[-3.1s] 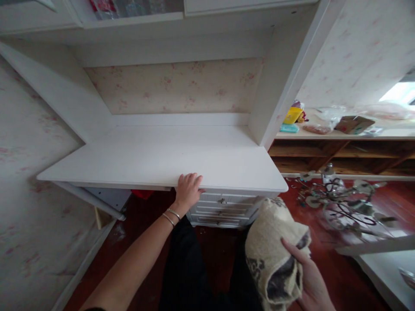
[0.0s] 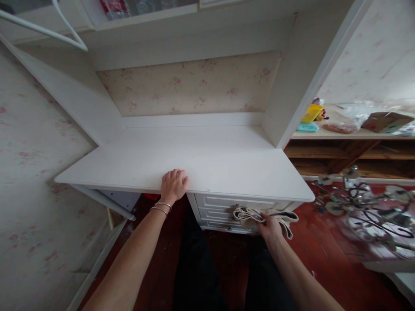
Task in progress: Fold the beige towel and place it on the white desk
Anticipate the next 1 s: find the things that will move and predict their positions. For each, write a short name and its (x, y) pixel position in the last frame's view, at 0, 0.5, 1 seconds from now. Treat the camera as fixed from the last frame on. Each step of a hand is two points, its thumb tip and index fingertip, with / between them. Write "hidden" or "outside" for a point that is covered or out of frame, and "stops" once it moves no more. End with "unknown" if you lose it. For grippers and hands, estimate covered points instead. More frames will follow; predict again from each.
beige towel: (263, 219) (277, 211) (263, 212)
right hand: (260, 214)/(262, 204) (273, 207)/(270, 198) (264, 209)/(261, 193)

